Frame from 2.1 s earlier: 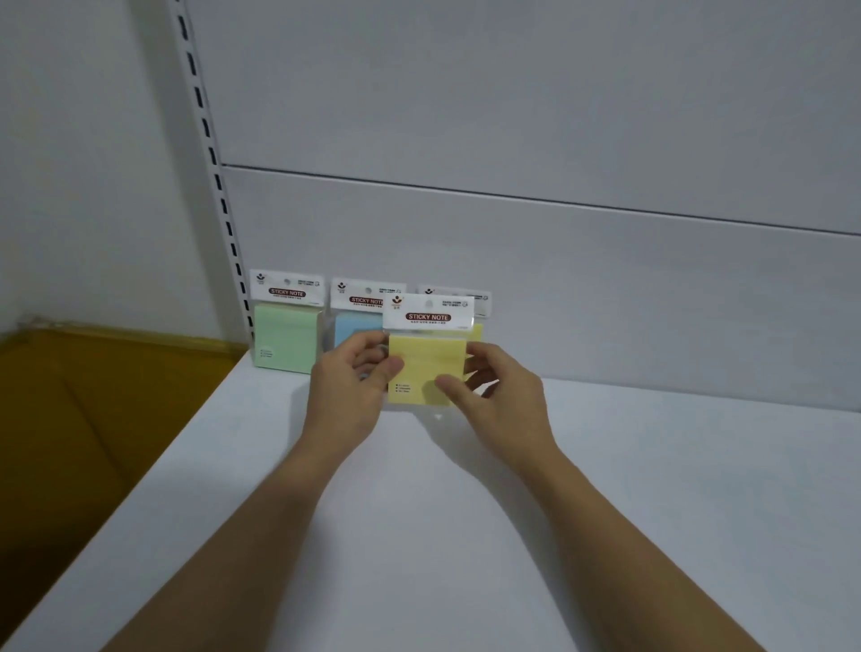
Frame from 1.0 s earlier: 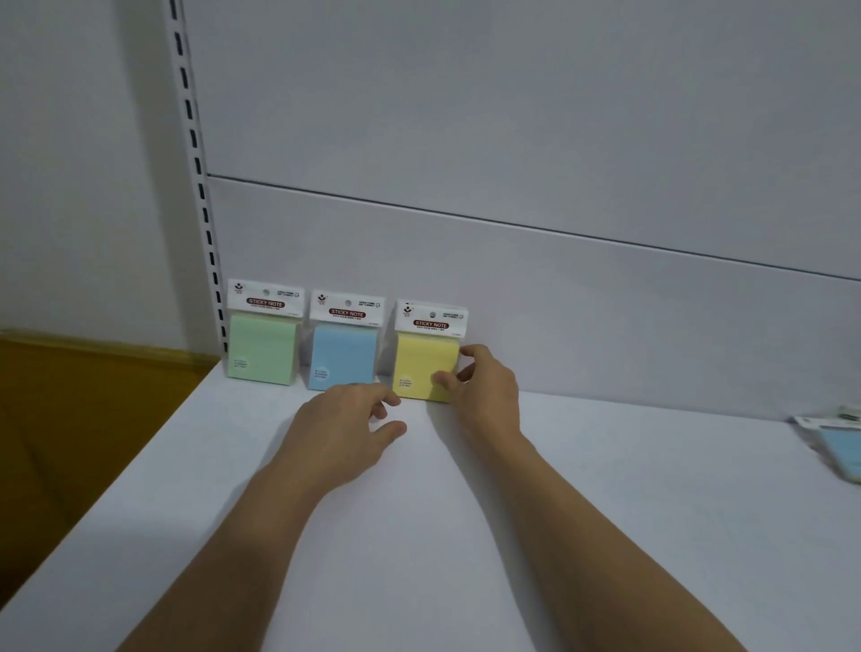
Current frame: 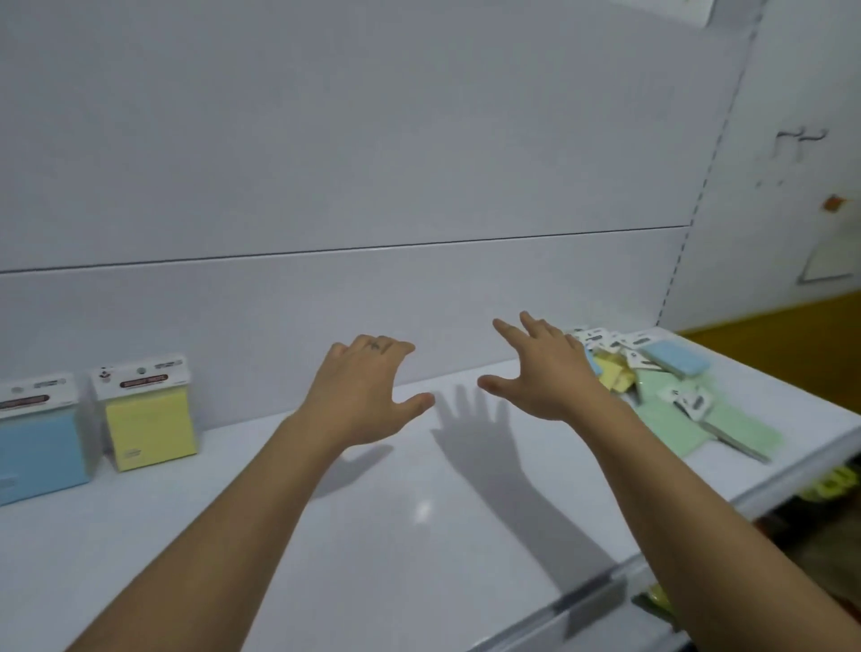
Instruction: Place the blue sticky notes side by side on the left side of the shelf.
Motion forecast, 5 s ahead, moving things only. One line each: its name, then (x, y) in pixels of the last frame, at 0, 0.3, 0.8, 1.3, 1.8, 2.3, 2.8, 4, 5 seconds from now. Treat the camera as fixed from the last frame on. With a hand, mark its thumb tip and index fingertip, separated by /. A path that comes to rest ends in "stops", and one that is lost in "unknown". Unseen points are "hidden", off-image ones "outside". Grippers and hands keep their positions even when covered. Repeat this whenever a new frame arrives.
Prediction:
blue sticky note pack: (592, 360) (592, 360) (592, 360) (592, 360) (584, 361) (577, 384) (574, 386) (238, 417) (7, 462)
blue sticky note pack: (670, 355) (670, 355) (670, 355) (670, 355) (675, 353) (672, 357) (679, 358) (398, 349) (127, 419)
left hand: (434, 387)/(415, 335) (546, 376)/(525, 330) (632, 369)/(604, 333) (618, 379)/(590, 349) (614, 374)/(599, 376) (594, 389)/(549, 365) (574, 380)/(566, 382) (225, 447)/(195, 434) outside
right hand: (478, 374)/(497, 312) (599, 367)/(615, 315) (706, 361)/(717, 322) (699, 370)/(702, 342) (685, 361)/(690, 362) (678, 379)/(703, 341) (704, 360)/(712, 349) (420, 368)/(425, 360) (157, 441)/(168, 435)

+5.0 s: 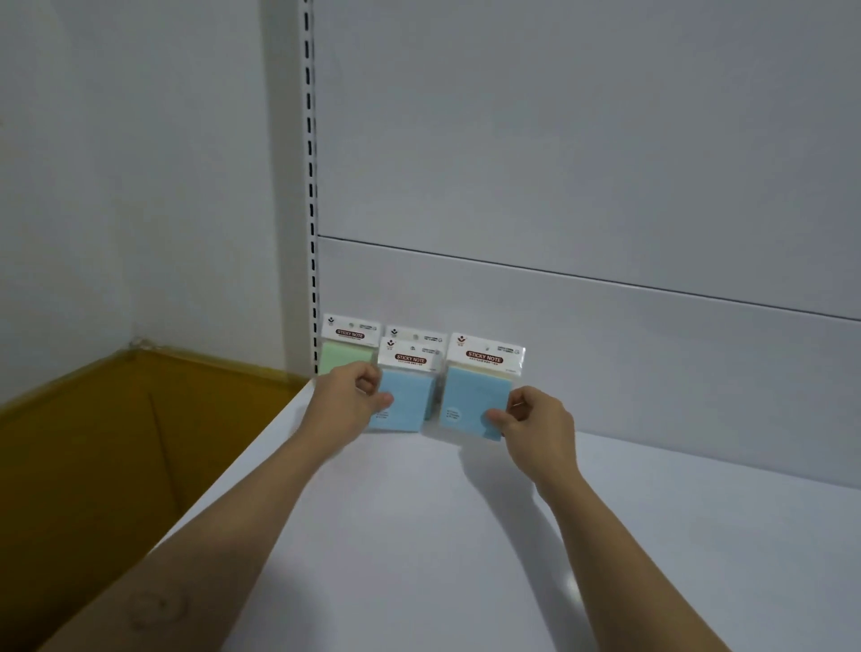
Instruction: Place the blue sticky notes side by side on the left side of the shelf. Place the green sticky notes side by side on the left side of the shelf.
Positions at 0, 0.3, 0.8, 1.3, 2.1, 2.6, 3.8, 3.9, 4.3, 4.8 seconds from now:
blue sticky note pack: (479, 387) (472, 401) (464, 416) (444, 400) (406, 385) stops
left hand: (390, 402)/(381, 389) (394, 388)/(383, 383) (390, 382)/(380, 376) (377, 390)/(375, 378) (368, 397)/(363, 373) (439, 415)/(435, 365) outside outside outside outside
right hand: (491, 413)/(499, 411) (484, 428)/(486, 422) (477, 442)/(479, 439) (454, 424)/(459, 422) (419, 400)/(436, 388) (497, 406)/(532, 357) outside outside outside outside

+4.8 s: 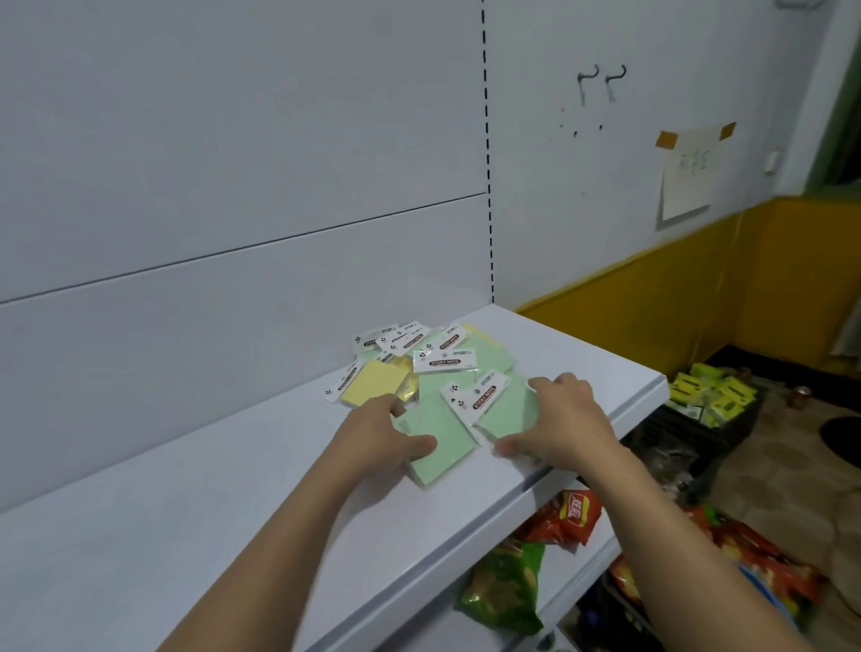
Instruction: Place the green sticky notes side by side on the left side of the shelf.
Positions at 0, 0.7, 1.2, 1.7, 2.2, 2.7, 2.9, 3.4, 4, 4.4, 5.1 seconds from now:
green sticky note pack: (439, 433) (411, 441) (372, 370) (119, 409) outside outside outside outside outside outside hidden
green sticky note pack: (502, 407) (486, 403) (446, 359) (214, 372) outside outside outside outside outside outside outside
left hand: (434, 441)/(406, 424) (394, 437)/(398, 411) (346, 385)/(337, 377) (84, 434)/(71, 429) outside outside outside outside outside outside outside
right hand: (490, 443)/(529, 378) (491, 405)/(520, 399) (466, 370)/(481, 367) (263, 381)/(276, 372) outside outside outside outside outside outside outside

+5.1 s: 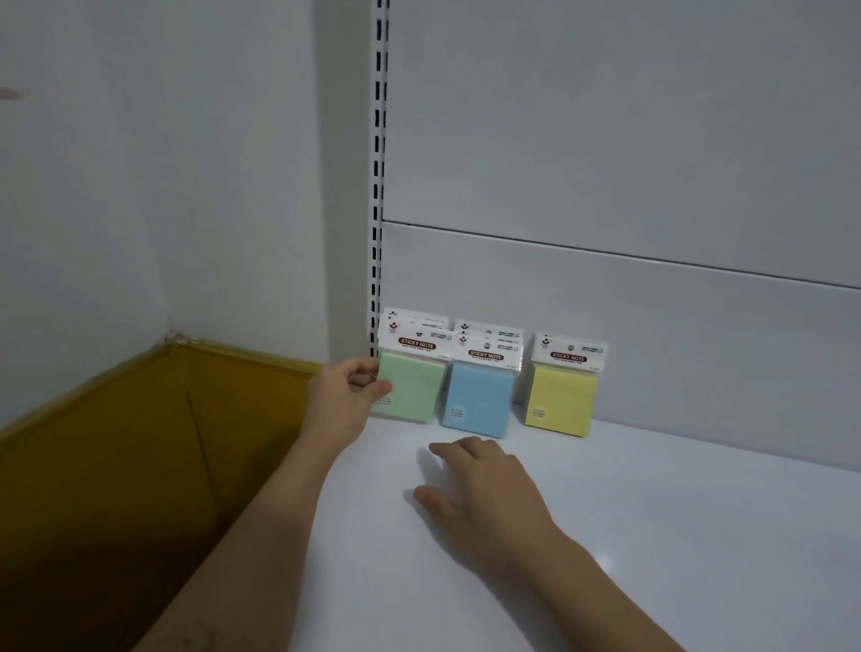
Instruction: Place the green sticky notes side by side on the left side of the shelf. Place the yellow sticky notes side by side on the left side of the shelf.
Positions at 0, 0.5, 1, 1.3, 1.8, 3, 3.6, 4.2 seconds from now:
left hand: (387, 386)/(383, 369) (382, 376)/(376, 367) (381, 378)/(373, 365) (403, 374)/(389, 348) (624, 414)/(613, 368) outside outside outside
right hand: (416, 478)/(427, 433) (435, 533)/(431, 457) (443, 537)/(440, 462) (446, 530)/(454, 455) (679, 426)/(710, 366) outside outside outside

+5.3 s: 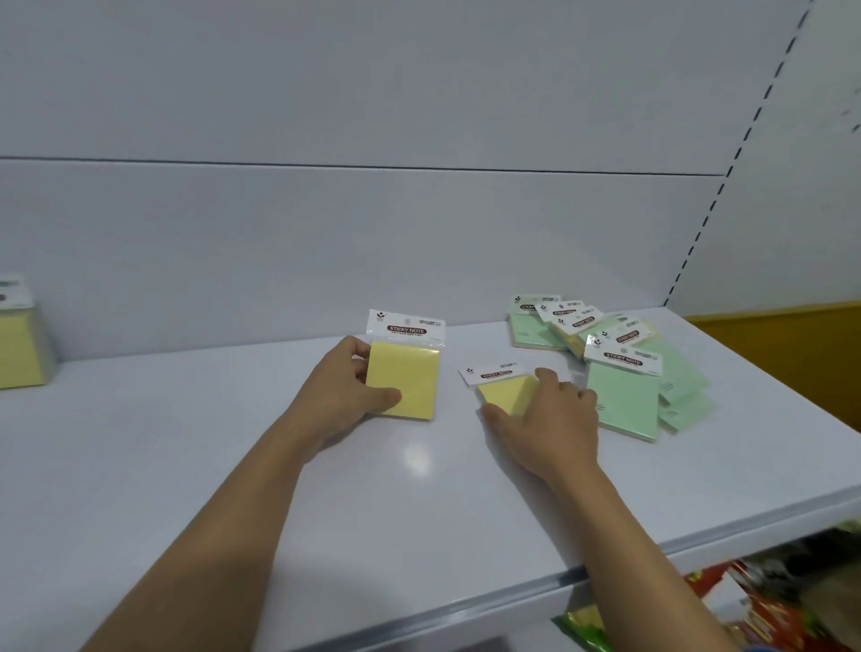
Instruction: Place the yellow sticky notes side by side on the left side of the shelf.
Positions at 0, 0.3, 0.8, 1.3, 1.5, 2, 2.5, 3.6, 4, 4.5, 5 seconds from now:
yellow sticky note pack: (404, 367) (403, 367) (414, 363) (362, 337) (297, 328) outside outside outside outside outside outside
yellow sticky note pack: (504, 391) (506, 401) (533, 374) (500, 336) (434, 322) (124, 313) outside outside outside hidden hidden
left hand: (398, 398)/(382, 365) (398, 379)/(380, 368) (403, 383)/(396, 362) (347, 349)/(338, 343) (273, 344)/(263, 335) outside outside outside outside outside outside
right hand: (488, 401)/(539, 378) (491, 408)/(519, 394) (530, 388)/(547, 374) (504, 351)/(523, 358) (450, 337)/(473, 346) (195, 330)/(201, 322) (48, 351)/(54, 344) (4, 353)/(23, 330) outside outside outside/(24, 355)

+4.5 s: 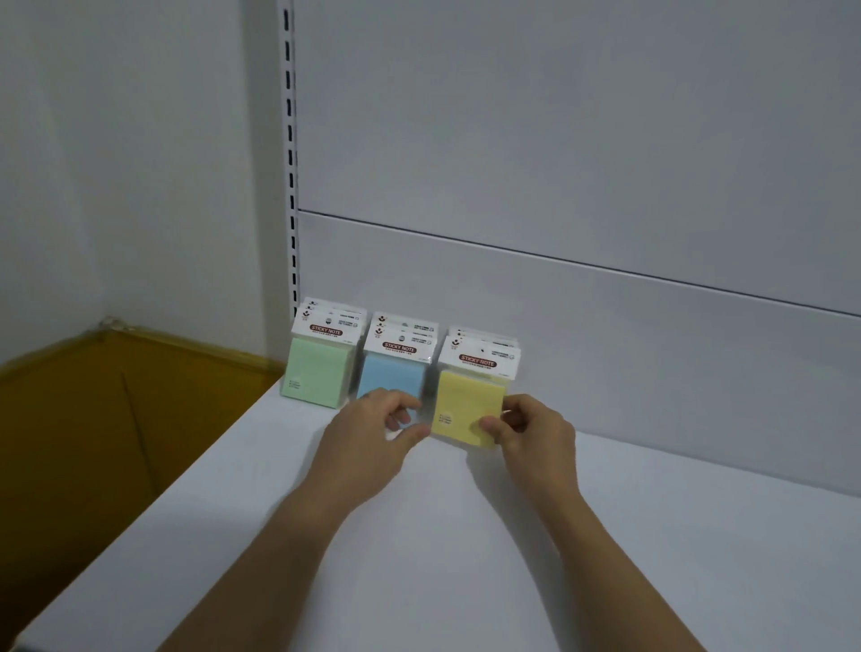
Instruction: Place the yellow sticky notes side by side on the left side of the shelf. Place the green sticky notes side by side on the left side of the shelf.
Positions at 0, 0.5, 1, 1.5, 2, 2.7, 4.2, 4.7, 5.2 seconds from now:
left hand: (428, 425)/(423, 403) (452, 473)/(446, 445) (482, 464)/(471, 420) (610, 459)/(593, 400) outside/(852, 464) outside outside outside outside
right hand: (483, 422)/(487, 413) (486, 417)/(506, 408) (524, 417)/(547, 381) (646, 472)/(678, 406) outside outside outside outside outside

